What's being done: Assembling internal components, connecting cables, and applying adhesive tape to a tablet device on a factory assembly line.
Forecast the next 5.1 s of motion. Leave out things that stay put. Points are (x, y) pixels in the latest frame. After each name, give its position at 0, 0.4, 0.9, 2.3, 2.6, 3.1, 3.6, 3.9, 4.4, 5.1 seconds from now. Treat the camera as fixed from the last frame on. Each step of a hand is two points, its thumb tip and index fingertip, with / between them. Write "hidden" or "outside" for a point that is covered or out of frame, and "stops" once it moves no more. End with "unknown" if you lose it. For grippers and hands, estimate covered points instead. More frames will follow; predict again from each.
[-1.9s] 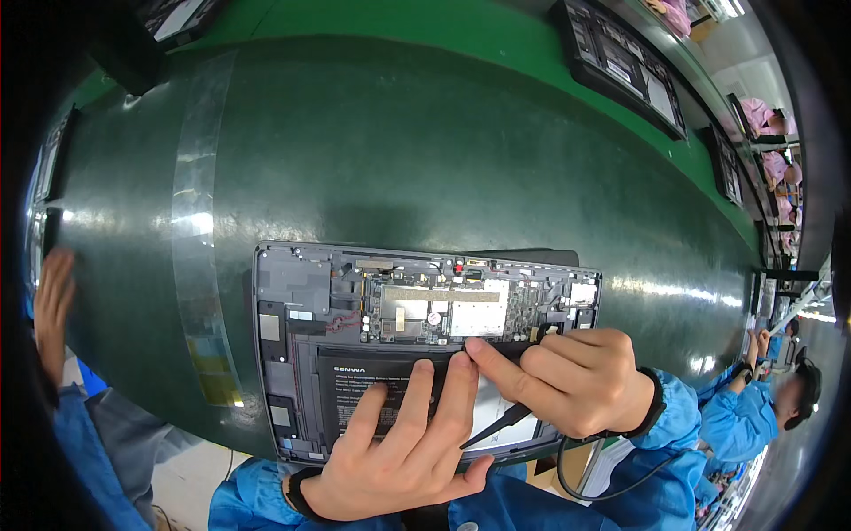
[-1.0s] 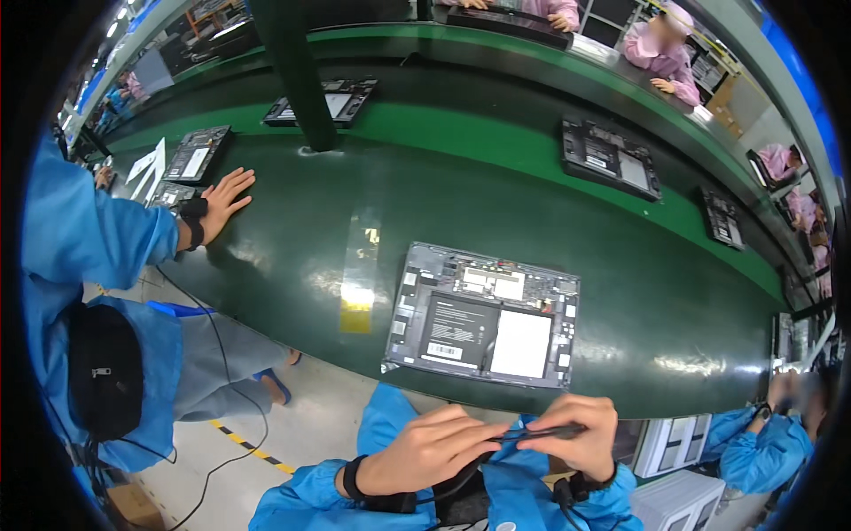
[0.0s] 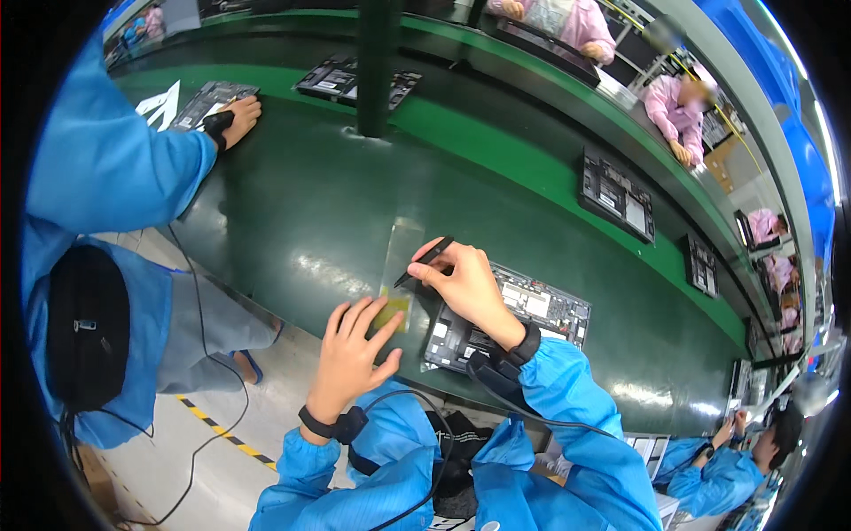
black tweezers: (424, 262) (418, 263) (423, 265) (426, 261) (437, 269) (432, 272) (435, 272) (436, 271) (628, 348) (598, 362)
small piece of yellow tape: hidden hidden hidden hidden hidden hidden hidden (400, 301) (600, 343) (561, 349)
left hand: (394, 351)/(399, 317) (402, 354)/(404, 316) (405, 315)/(398, 266) (399, 311)/(396, 263) (398, 312)/(395, 268) (407, 312)/(397, 270) (406, 313)/(396, 270) (406, 313)/(394, 269) (407, 358)/(406, 310) (487, 364)/(522, 325)
right hand: (411, 269)/(418, 262) (406, 268)/(414, 262) (411, 272)/(418, 265) (415, 269)/(420, 262) (428, 275)/(429, 270) (423, 280)/(425, 274) (421, 281)/(424, 280) (423, 279)/(426, 280) (629, 346)/(624, 341) (599, 353)/(593, 350)

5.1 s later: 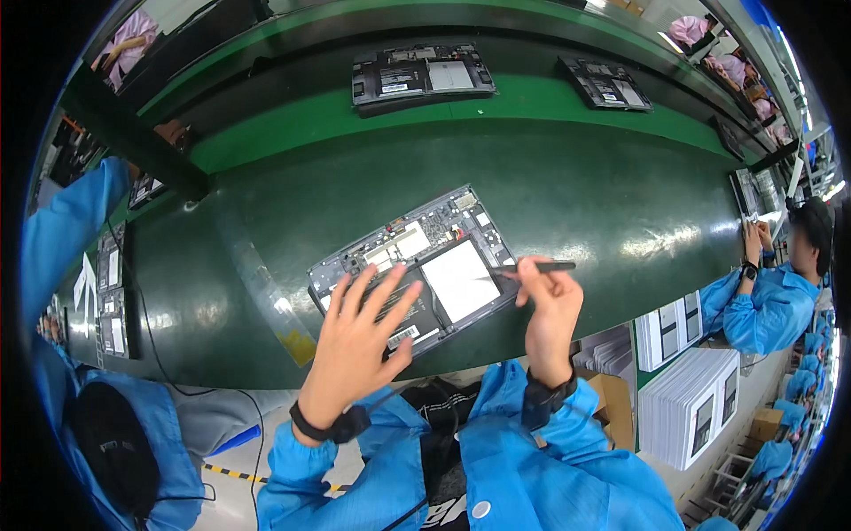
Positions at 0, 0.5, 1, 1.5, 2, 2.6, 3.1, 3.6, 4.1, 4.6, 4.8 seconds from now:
black tweezers: (532, 268) (489, 282) (487, 286) (485, 282) (543, 247) (539, 270) (322, 256) (305, 288) stops
small piece of yellow tape: (476, 277) (435, 284) (434, 287) hidden hidden hidden hidden hidden hidden hidden hidden
left hand: (393, 341)/(400, 284) (415, 350)/(436, 298) (417, 351)/(437, 299) (418, 349)/(432, 294) (435, 349)/(449, 292) (351, 351)/(326, 302) (295, 358)/(282, 342) (321, 337)/(288, 306) unknown
right hand: (526, 259)/(521, 255) (480, 278)/(481, 273) (475, 281)/(477, 276) (477, 277)/(482, 272) (551, 245)/(543, 238) (547, 266)/(538, 257) (321, 281)/(319, 270) (304, 302)/(303, 292) stops

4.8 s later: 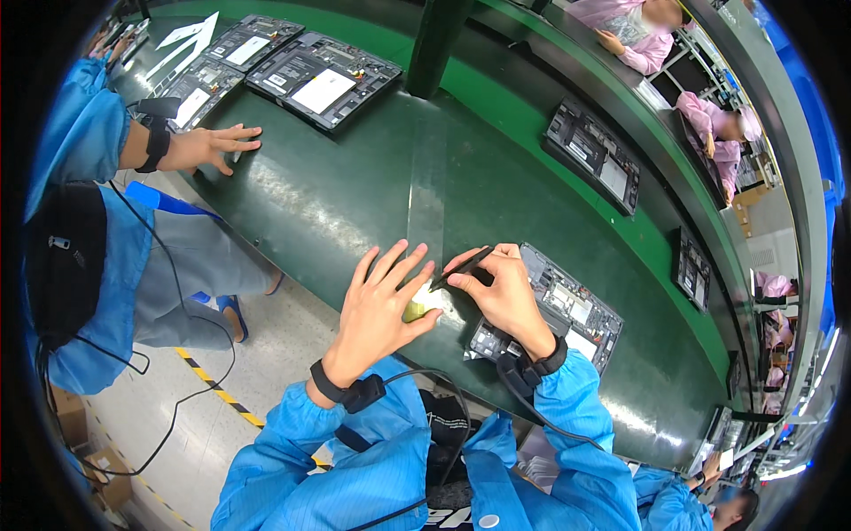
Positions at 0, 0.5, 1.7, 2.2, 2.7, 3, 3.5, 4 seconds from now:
black tweezers: (461, 268) (471, 264) (637, 329) (626, 328) (625, 330) (625, 334) (623, 338) (623, 325)
small piece of yellow tape: hidden (427, 292) (607, 340) (597, 341) stops
right hand: (451, 278)/(453, 269) (455, 273)/(457, 268) (627, 332)/(628, 326) (617, 332)/(617, 331) (616, 335)/(617, 336) (615, 339)/(616, 339) (613, 344)/(613, 340) (617, 326)/(612, 324)

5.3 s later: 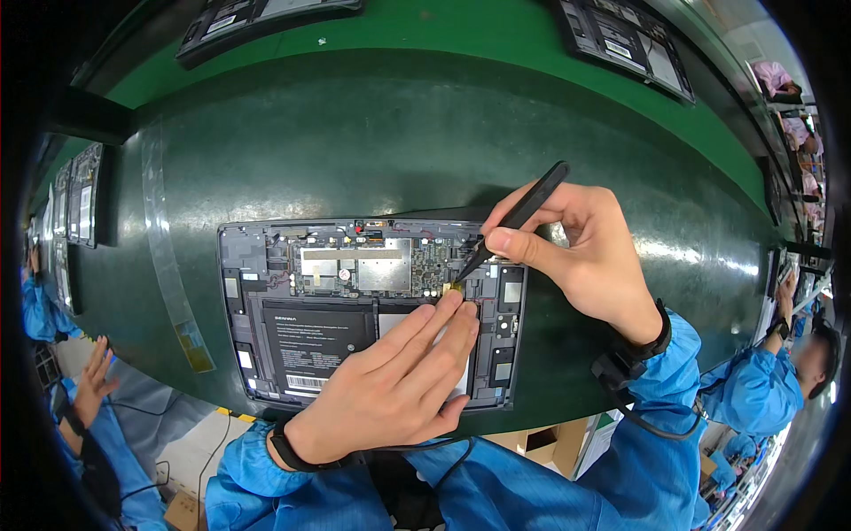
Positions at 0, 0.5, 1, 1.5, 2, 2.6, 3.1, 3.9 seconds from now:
open tablet with exposed battery and circuit board: (371, 312) (371, 312) (371, 312) (371, 312) (371, 312) (371, 312) (359, 304) (216, 302)
open tablet with exposed battery and circuit board: (270, 16) (270, 16) (270, 16) (270, 16) (270, 16) (270, 16) (270, 16) (215, 24)
black tweezers: (513, 222) (543, 296) (540, 302) (530, 310) (567, 251) (621, 242) (553, 304) hidden
left hand: (457, 393)/(465, 327) (454, 392)/(465, 331) (453, 379)/(461, 328) (443, 378)/(461, 332) (443, 344)/(465, 313) (452, 293)/(455, 211) (220, 290)/(258, 264) (161, 323)/(176, 308)
right hand: (491, 237)/(490, 223) (512, 311)/(512, 284) (512, 314)/(512, 291) (506, 323)/(503, 303) (547, 258)/(551, 245) (620, 226)/(589, 228) (532, 312)/(516, 303) outside

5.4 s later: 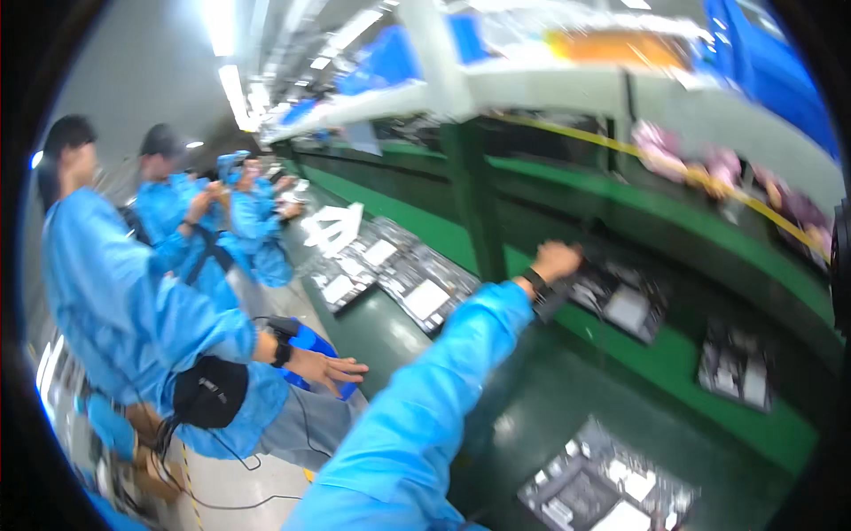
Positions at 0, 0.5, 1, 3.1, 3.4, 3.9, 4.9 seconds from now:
open tablet with exposed battery and circuit board: (614, 295) (614, 324) stops
open tablet with exposed battery and circuit board: (612, 494) (601, 499) (602, 502) (593, 498) stops
black tweezers: hidden hidden outside outside outside outside (635, 530)
left hand: (587, 257)/(578, 259) (531, 481)/(545, 452) outside/(594, 511) outside/(591, 517) outside/(590, 523) outside/(589, 526) outside/(594, 528)
right hand: outside/(666, 518) (651, 518)/(659, 512) outside/(677, 511) outside outside outside outside/(630, 529)

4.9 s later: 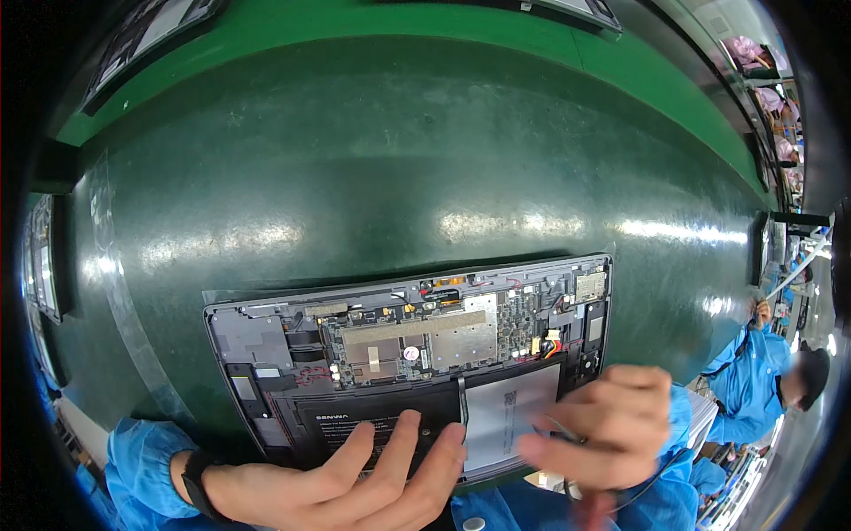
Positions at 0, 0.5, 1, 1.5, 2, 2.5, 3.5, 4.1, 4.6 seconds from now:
black tweezers: (534, 414) (550, 393) (518, 399) (506, 385) (498, 380) (498, 384) (618, 434) (462, 436) (474, 436)
left hand: (419, 497)/(442, 448) (398, 468)/(414, 431) (384, 465)/(402, 429) (383, 464)/(401, 428) unknown
right hand: (553, 496)/(522, 428) (526, 413)/(527, 374) (512, 421)/(524, 383) (506, 394)/(506, 366) (506, 385)/(500, 365) (509, 384)/(500, 368) (536, 423)/(542, 353) (503, 404)/(457, 368) (507, 399)/(470, 363)

